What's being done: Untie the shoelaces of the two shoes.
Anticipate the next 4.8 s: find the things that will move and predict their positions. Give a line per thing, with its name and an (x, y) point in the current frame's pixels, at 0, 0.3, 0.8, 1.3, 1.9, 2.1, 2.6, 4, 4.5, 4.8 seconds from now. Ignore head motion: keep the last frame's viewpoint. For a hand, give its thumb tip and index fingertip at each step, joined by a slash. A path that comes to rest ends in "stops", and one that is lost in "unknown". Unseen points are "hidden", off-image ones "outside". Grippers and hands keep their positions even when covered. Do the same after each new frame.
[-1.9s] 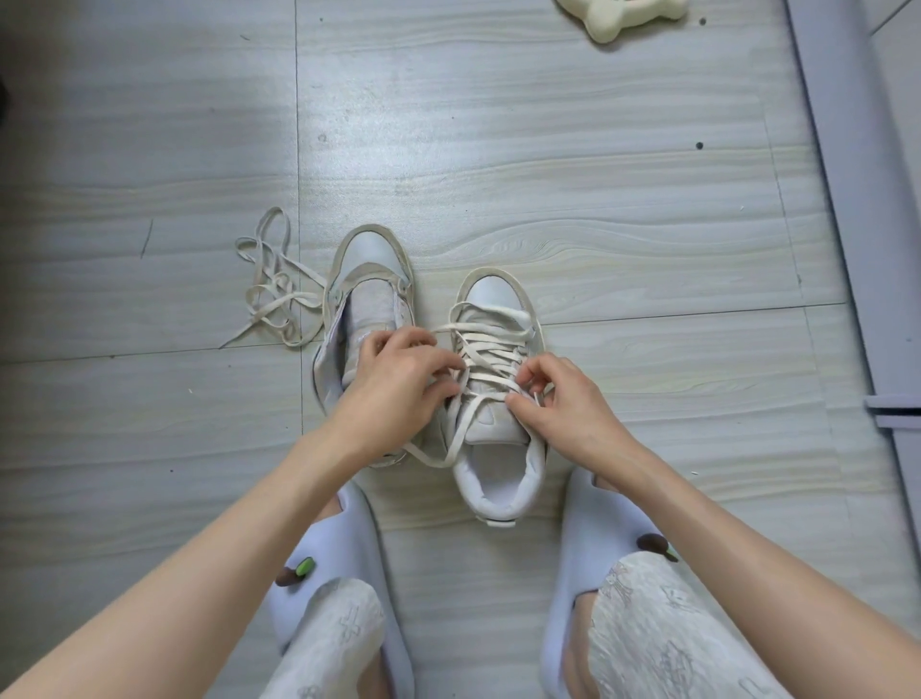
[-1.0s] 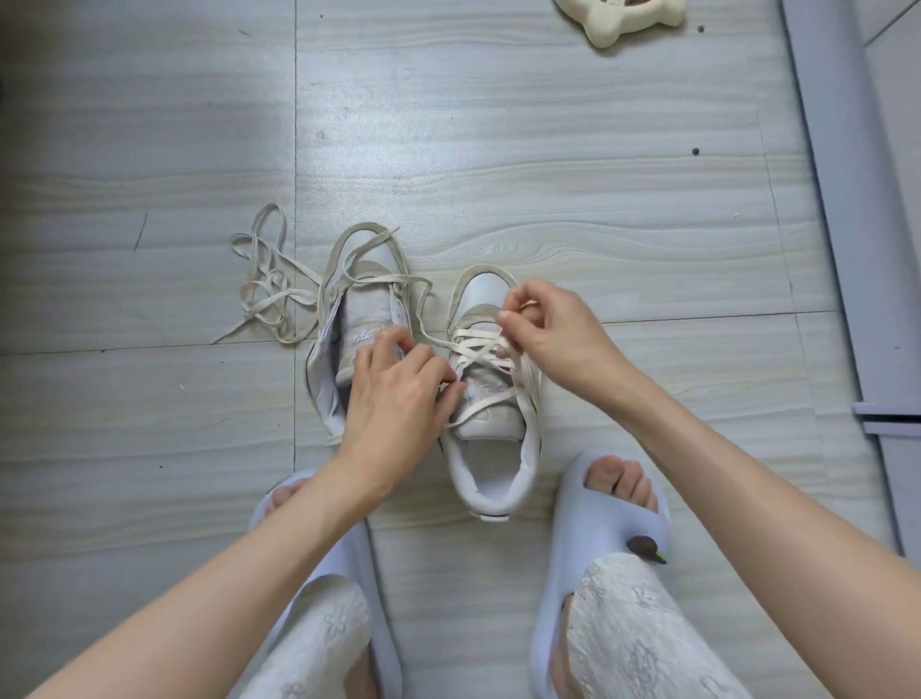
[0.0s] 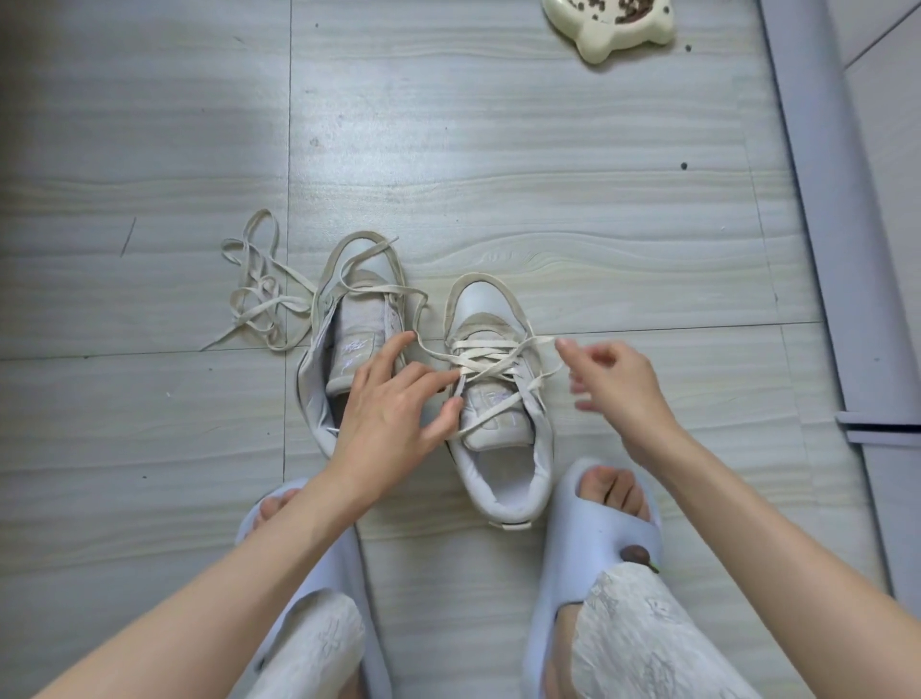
flat off-white shoelace: (495, 355) (497, 358) (498, 356) (496, 357) (480, 362) (492, 363) (483, 398) (473, 371) (469, 372) (464, 368)
left hand: (453, 394)/(449, 374) (454, 394)/(450, 373) (453, 395)/(449, 374) (450, 400)/(455, 352) (444, 359)/(437, 357) (471, 372)/(477, 368) (447, 389)/(458, 386) (451, 303)/(435, 308) (442, 354)/(434, 366) (403, 300)/(401, 289)
right hand: (552, 339)/(566, 359) (527, 362)/(532, 374) (542, 361)/(552, 405) (583, 330)/(591, 332) (493, 367)/(523, 377) (511, 399)/(525, 430) (513, 389)/(502, 380) (516, 377)/(498, 351) stops

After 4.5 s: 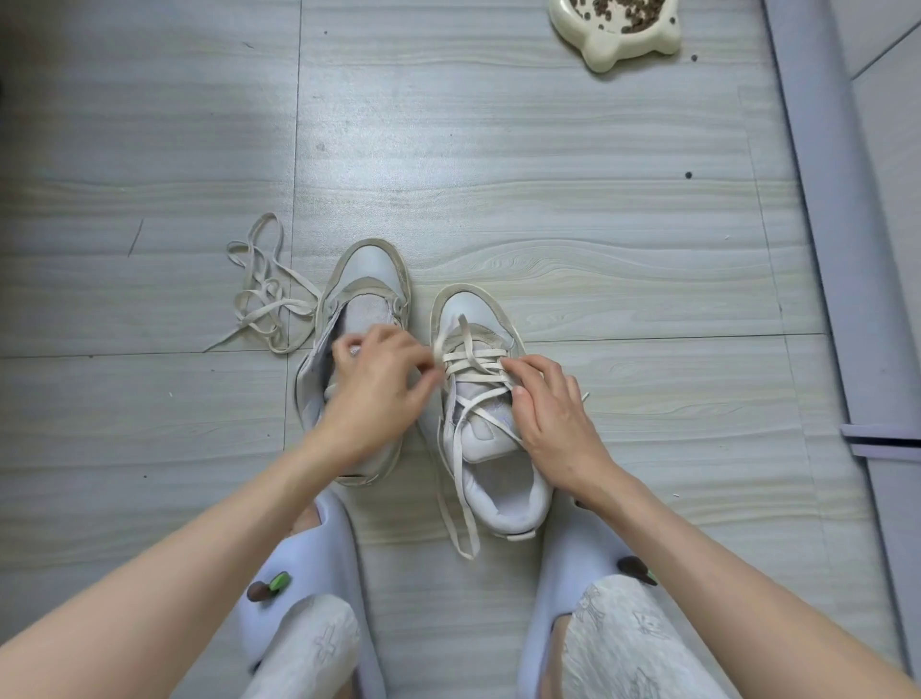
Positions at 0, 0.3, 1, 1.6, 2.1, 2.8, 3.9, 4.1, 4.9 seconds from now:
flat off-white shoelace: (469, 378) (464, 373) (461, 373) (468, 374) (474, 376) (481, 371) (498, 362) (492, 362) (493, 368)
left hand: (442, 359)/(434, 371) (404, 305)/(402, 294) (386, 311)/(394, 292) (408, 337)/(403, 337) (461, 416)/(436, 403) (456, 412)/(452, 377) stops
right hand: (516, 382)/(497, 356) (518, 382)/(499, 357) (519, 385)/(498, 354) (518, 387)/(500, 359) (505, 379)/(506, 374) (506, 382)/(505, 392) (581, 305)/(582, 311) (545, 385)/(543, 401) (515, 388)/(535, 422)

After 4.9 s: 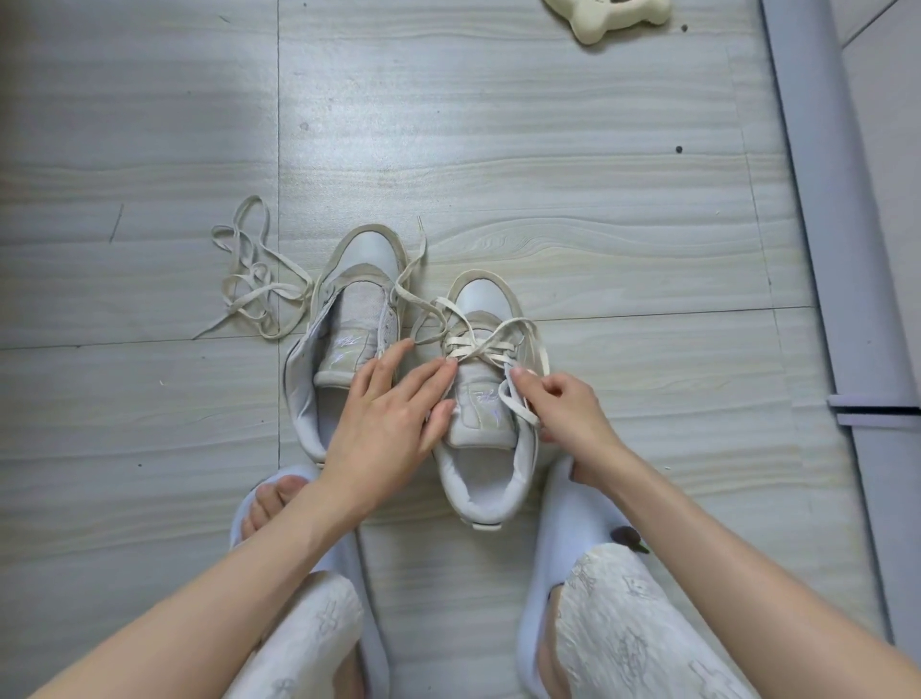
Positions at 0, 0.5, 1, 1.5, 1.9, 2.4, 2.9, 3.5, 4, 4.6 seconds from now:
flat off-white shoelace: (486, 347) (501, 338) (487, 341) (486, 352) (478, 371) (481, 379) (472, 372) (465, 375) (461, 378) (439, 368)
left hand: (447, 397)/(445, 360) (445, 395)/(446, 360) (445, 392)/(450, 363) (452, 340)/(436, 351) (481, 459)/(500, 468) (443, 354)/(446, 351) (447, 331)/(443, 339) (443, 361)/(434, 364) (440, 364)/(430, 355) (345, 276)/(357, 266)
right hand: (508, 368)/(529, 400) (610, 315)/(606, 318) (561, 334)/(565, 314) (500, 356)/(518, 371) (474, 384)/(489, 420) (503, 367)/(499, 360) (492, 372)/(486, 346) (486, 378)/(481, 351) stops

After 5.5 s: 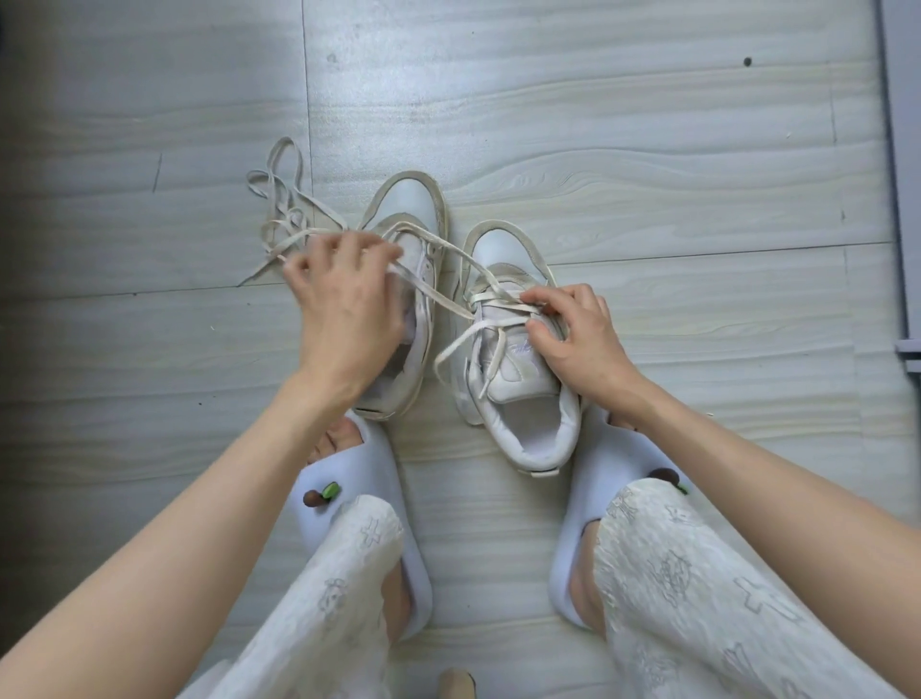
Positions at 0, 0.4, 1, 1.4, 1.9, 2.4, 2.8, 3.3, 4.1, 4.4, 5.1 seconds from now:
flat off-white shoelace: (463, 303) (472, 294) (494, 298) (501, 294) (510, 299) (518, 302) (522, 303) (524, 304) (535, 303) (526, 301) (531, 321)
left hand: (382, 275)/(393, 257) (428, 282)/(431, 287) (505, 367)/(489, 336) (480, 354)/(485, 330) (482, 353)/(486, 327) (483, 354)/(489, 328) (483, 354)/(489, 328) (482, 355)/(488, 330) (480, 355)/(486, 330) (488, 336)/(487, 329) (527, 331)/(511, 340)
right hand: (529, 321)/(517, 295) (529, 322)/(517, 296) (536, 321)/(531, 317) (531, 258)/(525, 260) (551, 311)/(547, 316) (593, 278)/(611, 245) (555, 311)/(558, 323) (628, 286)/(659, 258) (708, 253)/(709, 263) (602, 301)/(622, 320) (551, 332)/(551, 353)

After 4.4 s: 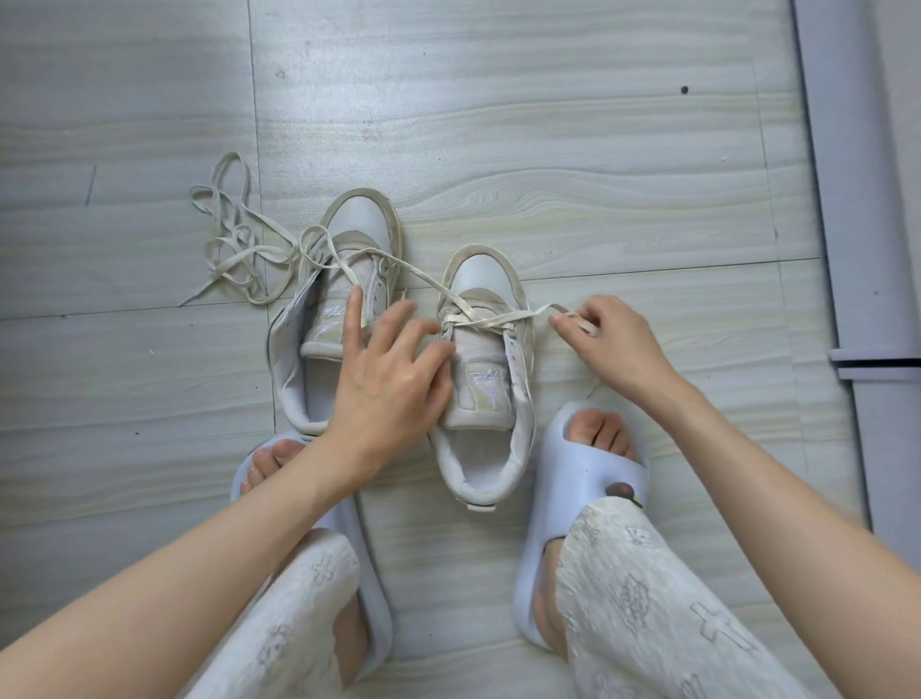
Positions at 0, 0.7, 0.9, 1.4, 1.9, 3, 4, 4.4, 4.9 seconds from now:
white and beige sneaker: (482, 379) (480, 382) (480, 382) (477, 385) (472, 389) (465, 392) (465, 392) (372, 621) hidden
flat off-white shoelace: (482, 319) (484, 340) (479, 338) (476, 335) (470, 330) (456, 340) (480, 108) hidden hidden
left hand: (441, 355)/(441, 348) (479, 350)/(465, 358) (464, 309)/(458, 301) (463, 307)/(457, 313) (468, 315)/(440, 334) (445, 289)/(438, 304) (295, 124)/(287, 188) unknown
right hand: (555, 317)/(576, 336) (504, 350)/(504, 371) (491, 350)/(503, 330) (451, 392)/(494, 299) (448, 398)/(482, 300) (492, 324)/(483, 333) (639, 93)/(624, 155) unknown

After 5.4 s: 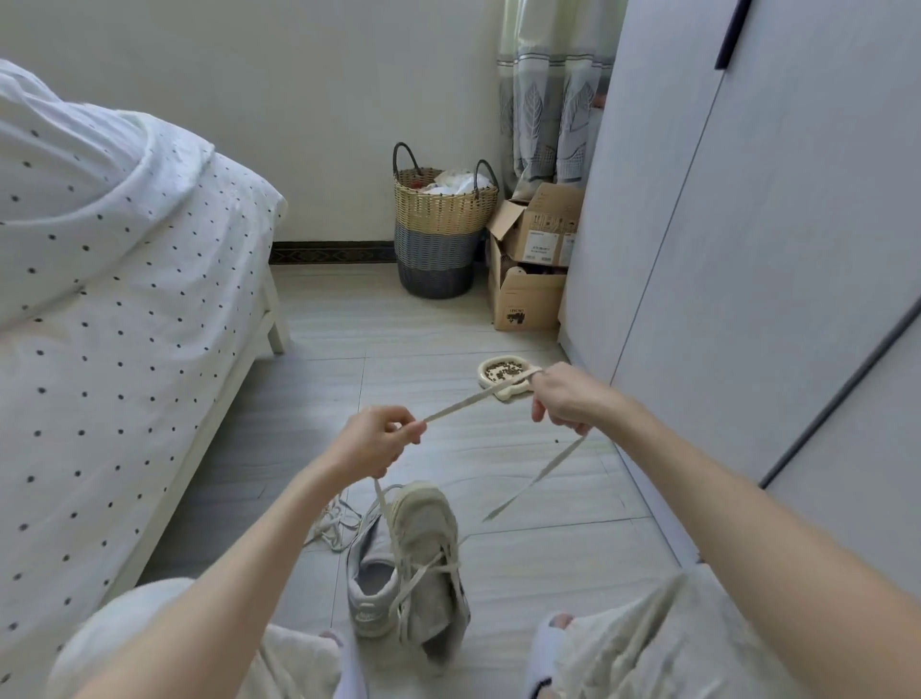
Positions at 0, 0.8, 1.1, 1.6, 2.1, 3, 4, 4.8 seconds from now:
white and beige sneaker: (427, 569) (455, 600) (455, 600) (451, 605) (467, 599) (454, 611) (445, 607) (446, 609)
flat off-white shoelace: (478, 398) (461, 471) (465, 549) (461, 562) (447, 551) (467, 577) (470, 565) (487, 555)
left hand: (424, 422)/(417, 445) (410, 470)/(414, 485) (417, 512)/(410, 496) (409, 588)/(414, 588) (364, 520)/(374, 526) (417, 582)/(413, 586) (418, 616)/(420, 610) (423, 622)/(425, 612)
right hand: (534, 373)/(534, 419) (496, 472)/(493, 488) (490, 514)/(499, 500) (470, 592)/(460, 585) (503, 592)/(494, 591) (488, 603)/(481, 611) (467, 567)/(466, 571) (461, 578)/(467, 587)

